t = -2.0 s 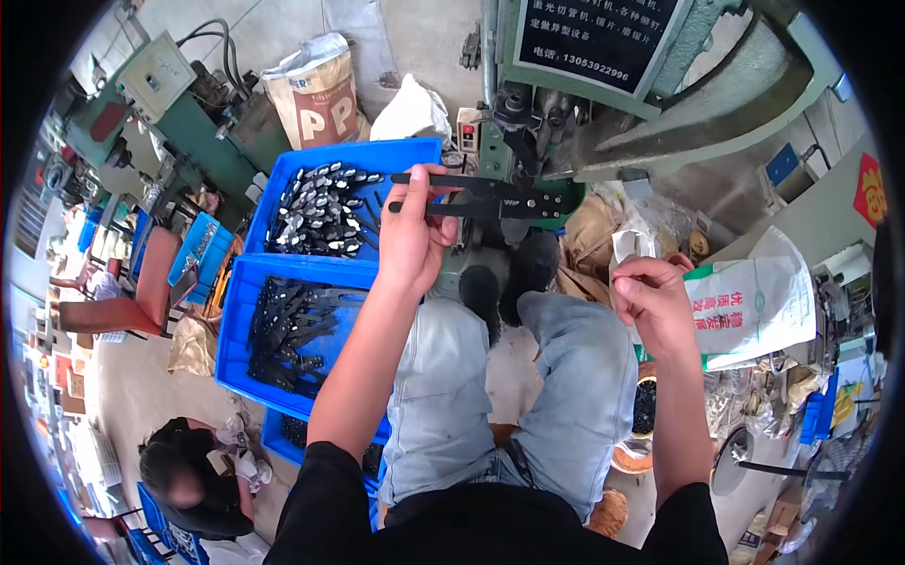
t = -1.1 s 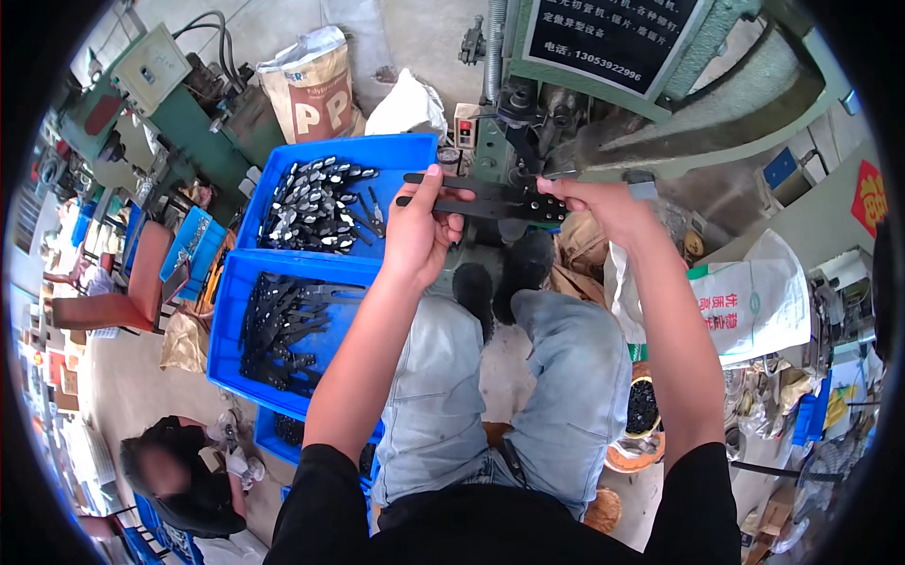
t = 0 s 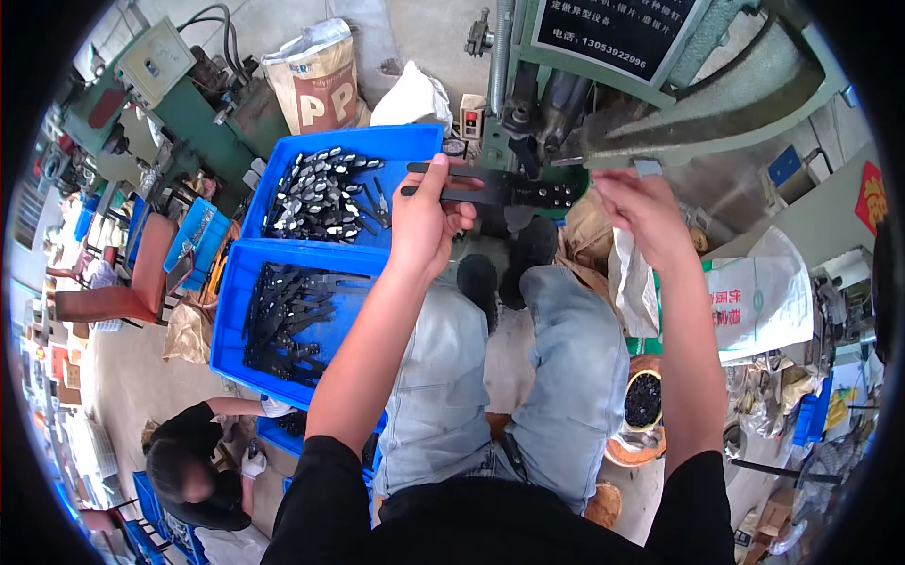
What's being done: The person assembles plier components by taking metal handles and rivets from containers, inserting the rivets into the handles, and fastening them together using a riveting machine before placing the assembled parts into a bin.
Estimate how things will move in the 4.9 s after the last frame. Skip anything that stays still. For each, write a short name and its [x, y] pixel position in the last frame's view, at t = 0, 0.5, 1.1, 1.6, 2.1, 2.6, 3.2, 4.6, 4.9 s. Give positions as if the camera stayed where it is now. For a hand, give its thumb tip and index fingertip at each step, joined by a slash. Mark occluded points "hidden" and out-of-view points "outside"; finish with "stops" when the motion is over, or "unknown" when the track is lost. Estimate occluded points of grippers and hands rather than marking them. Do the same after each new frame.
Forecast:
black metal pliers: [495, 188] [272, 401] hidden hidden hidden hidden hidden hidden hidden
black metal pliers: hidden hidden hidden [301, 342] [393, 308] [449, 282] [525, 305] [491, 181] [493, 182]
left hand: [438, 154]/[462, 165] [234, 393]/[256, 388] [324, 370]/[326, 365] [286, 318]/[284, 320] [365, 345]/[358, 316] [417, 306]/[400, 279] [483, 316]/[474, 277] [444, 149]/[456, 165] [443, 151]/[456, 167]
right hand: [604, 188]/[601, 185] [684, 349]/[682, 351] [656, 411]/[662, 401] [646, 415]/[650, 416] [638, 416]/[643, 413] [672, 354]/[671, 358] [617, 267]/[608, 259] [559, 162]/[545, 164] [544, 164]/[535, 166]

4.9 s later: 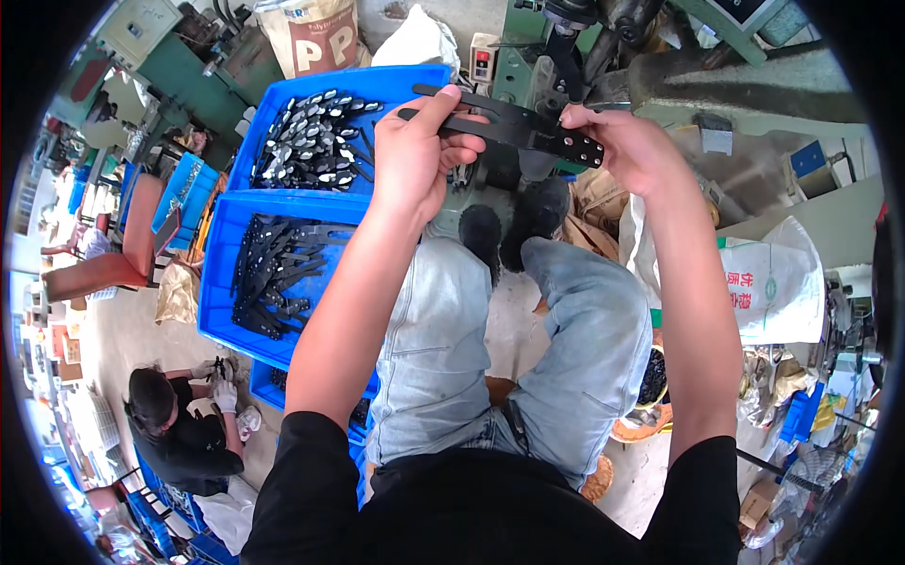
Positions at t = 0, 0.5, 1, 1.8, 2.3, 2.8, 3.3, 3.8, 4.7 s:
black metal pliers: [509, 127] [467, 140] hidden hidden hidden hidden hidden hidden hidden
black metal pliers: hidden hidden [290, 332] [314, 321] [325, 315] [327, 313] [330, 311] [330, 311] [359, 231]
left hand: [450, 88]/[464, 107] [384, 119]/[416, 134] [240, 381]/[243, 402] [312, 331]/[316, 321] [320, 322]/[327, 308] [351, 305]/[355, 288] [326, 319]/[324, 297] [323, 325]/[323, 300] [345, 263]/[328, 233]
right hand: [569, 113]/[557, 114] [646, 204]/[639, 200] [671, 373]/[677, 377] [650, 390]/[658, 391] [648, 392]/[651, 396] [646, 393]/[645, 394] [648, 391]/[650, 391] [646, 389]/[648, 387] [682, 335]/[682, 332]

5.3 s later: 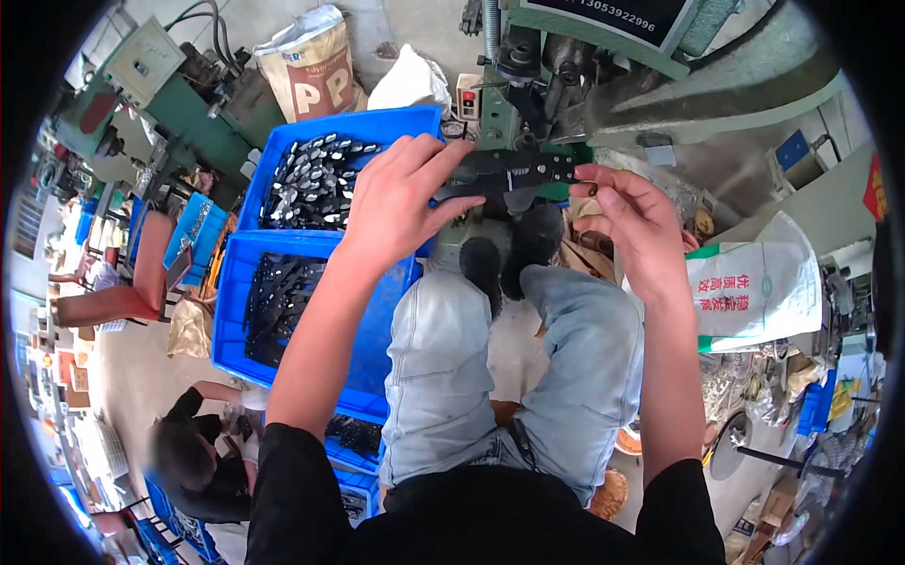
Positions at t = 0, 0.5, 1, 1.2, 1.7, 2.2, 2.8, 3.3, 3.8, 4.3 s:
black metal pliers: [498, 174] [505, 171] [503, 175] [513, 174] [280, 335] hidden hidden hidden hidden hidden
left hand: [471, 202]/[468, 148] [479, 199]/[473, 143] [473, 200]/[476, 145] [481, 201]/[484, 145] [305, 358]/[289, 350] [270, 368]/[249, 361] [278, 286]/[256, 290] [316, 307]/[290, 299] [312, 341]/[311, 342] [356, 346]/[372, 339]
right hand: [607, 189]/[591, 176] [587, 155]/[580, 153] [535, 149]/[539, 153] [587, 152]/[583, 156] [688, 334]/[690, 335] [669, 370]/[674, 369] [685, 399]/[690, 404] [683, 391]/[687, 395] [664, 384]/[668, 384] [645, 389]/[647, 385]

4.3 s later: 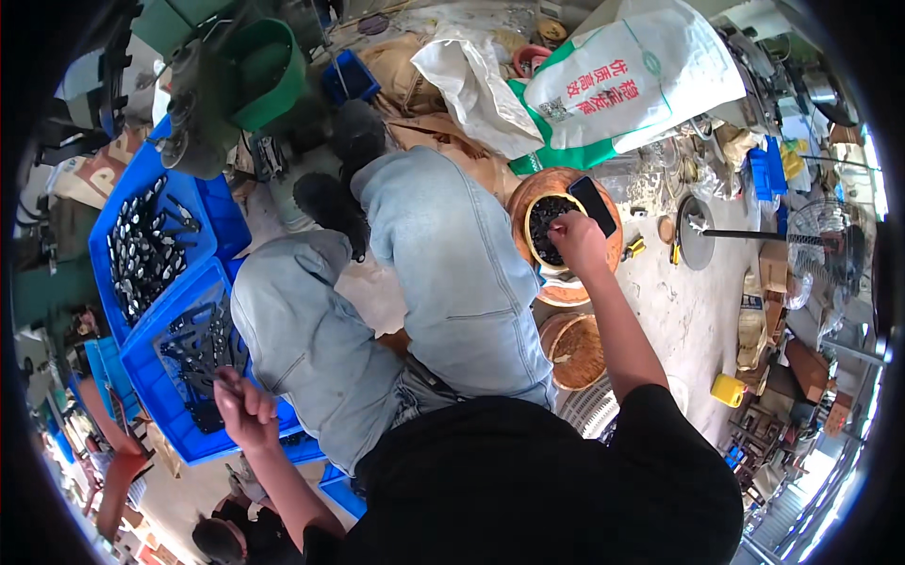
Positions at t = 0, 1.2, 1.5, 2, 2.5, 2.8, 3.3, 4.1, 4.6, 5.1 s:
black metal pliers: [222, 349] [250, 336] [200, 251] [162, 177] [159, 174] [161, 175] [151, 175] hidden hidden hidden
left hand: [219, 395]/[231, 374] [281, 355]/[252, 345] [202, 295]/[167, 259] [165, 231]/[125, 187] [154, 226]/[132, 174] [156, 225]/[137, 173] [152, 233]/[128, 188] [233, 400]/[223, 400] [232, 310]/[223, 290] [205, 388]/[215, 390]
right hand: [554, 232]/[555, 227] [547, 214]/[548, 218] [418, 111]/[416, 112] [193, 80]/[205, 66] [180, 110]/[212, 96] [183, 111]/[212, 98] [427, 75]/[429, 80] [583, 221]/[590, 218] [584, 234]/[589, 230] [562, 216]/[563, 212]

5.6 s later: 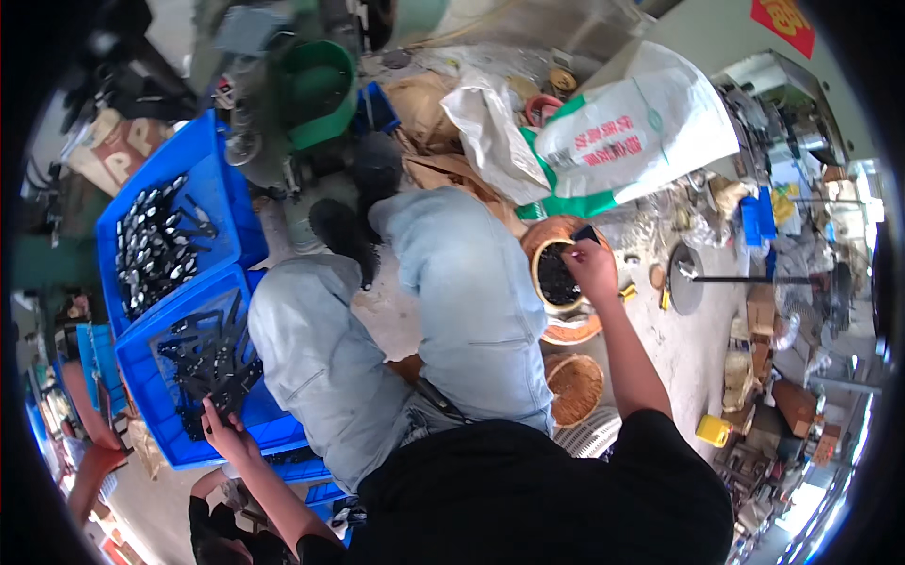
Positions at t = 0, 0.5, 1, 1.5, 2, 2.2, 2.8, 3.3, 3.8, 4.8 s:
black metal pliers: [231, 393] [212, 191] [221, 154] [223, 159] [223, 160] [190, 192] hidden hidden hidden hidden
black metal pliers: hidden hidden hidden hidden hidden hidden hidden hidden [188, 379] [206, 394]
left hand: [203, 401]/[212, 399] [134, 212]/[170, 202] [149, 160]/[167, 183] [157, 154]/[173, 173] [158, 163]/[178, 173] [128, 219]/[151, 218] [218, 438]/[218, 434] [248, 325]/[230, 310] [165, 389]/[163, 377] [182, 421]/[187, 399]
right hand: [569, 253]/[572, 249] [449, 106]/[439, 100] [300, 90]/[323, 92] [261, 113]/[285, 113] [373, 71]/[374, 82] [445, 120]/[449, 131] [580, 247]/[582, 246] [600, 286]/[605, 285] [577, 273]/[577, 267] [557, 274]/[559, 267]

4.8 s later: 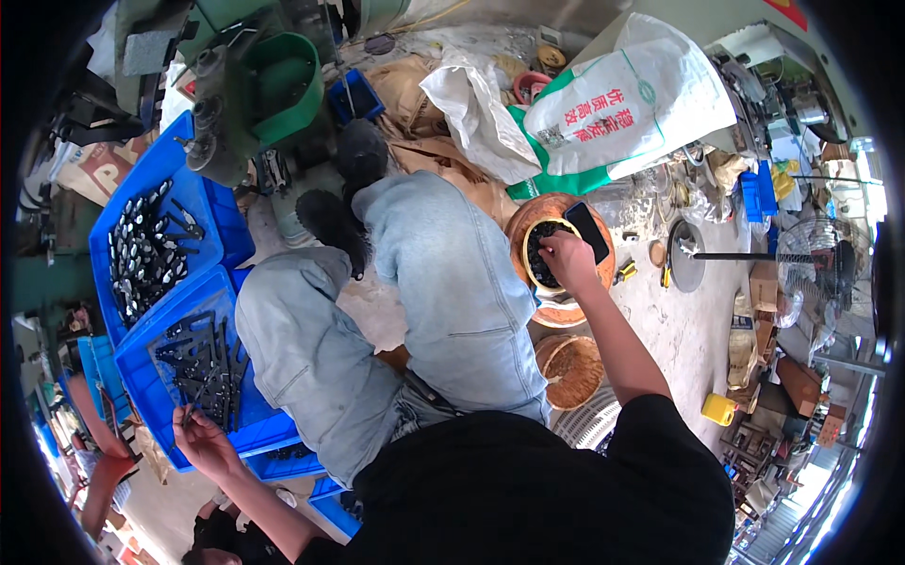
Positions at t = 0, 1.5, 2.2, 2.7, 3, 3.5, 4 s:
black metal pliers: [195, 401] [166, 176] [176, 166] [153, 198] [198, 465] hidden hidden
left hand: [175, 430]/[178, 408] [119, 179]/[143, 181] [131, 167]/[156, 173] [112, 213]/[137, 194] [169, 483]/[178, 457] [213, 394]/[205, 393] [216, 361]/[202, 356]
right hand: [543, 251]/[544, 243] [252, 113]/[248, 112] [206, 114]/[228, 106] [403, 96]/[405, 92] [543, 143]/[540, 139] [575, 198]/[580, 201] [581, 246]/[587, 242]

